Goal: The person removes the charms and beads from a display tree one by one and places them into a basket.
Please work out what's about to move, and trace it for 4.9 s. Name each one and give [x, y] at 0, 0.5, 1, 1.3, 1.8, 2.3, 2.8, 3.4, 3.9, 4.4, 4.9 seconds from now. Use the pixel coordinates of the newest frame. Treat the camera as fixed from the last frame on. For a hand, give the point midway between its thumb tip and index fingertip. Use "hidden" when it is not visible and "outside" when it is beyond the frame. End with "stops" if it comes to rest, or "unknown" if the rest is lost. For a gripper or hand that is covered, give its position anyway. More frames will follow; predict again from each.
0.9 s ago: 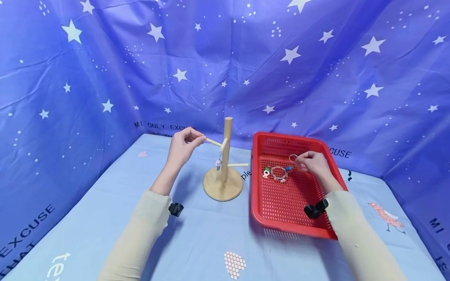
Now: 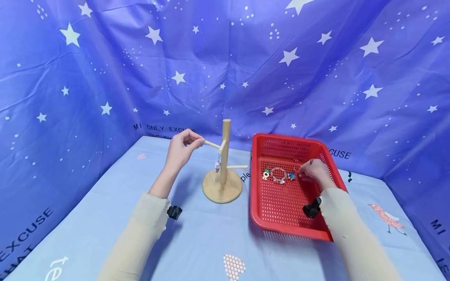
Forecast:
pink and purple charm keychain: [217, 165] [217, 165] [217, 165] [217, 165] [217, 165] [217, 165] [217, 165] [217, 165] [227, 170] [227, 171] [223, 176]
left hand: [206, 139] [206, 139] [208, 141] [208, 142] [205, 143] [203, 149] [205, 153] [224, 160] [219, 152] [209, 148] [208, 149]
right hand: [305, 172] [305, 173] [307, 160] [303, 155] [293, 151] [270, 155] [248, 158] [236, 155] [234, 157] [234, 157] [231, 161]

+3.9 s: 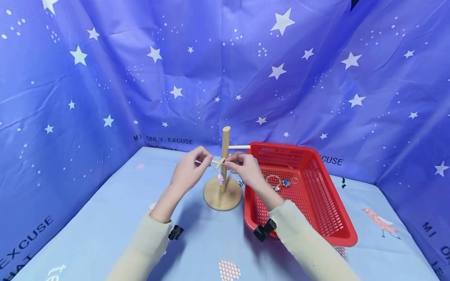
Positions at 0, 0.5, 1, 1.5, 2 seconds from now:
pink and purple charm keychain: [221, 175] [221, 175] [216, 180] [214, 191] [251, 184]
left hand: [214, 158] [205, 156] stops
right hand: [228, 163] [228, 163] [225, 167] [225, 175] [264, 169]

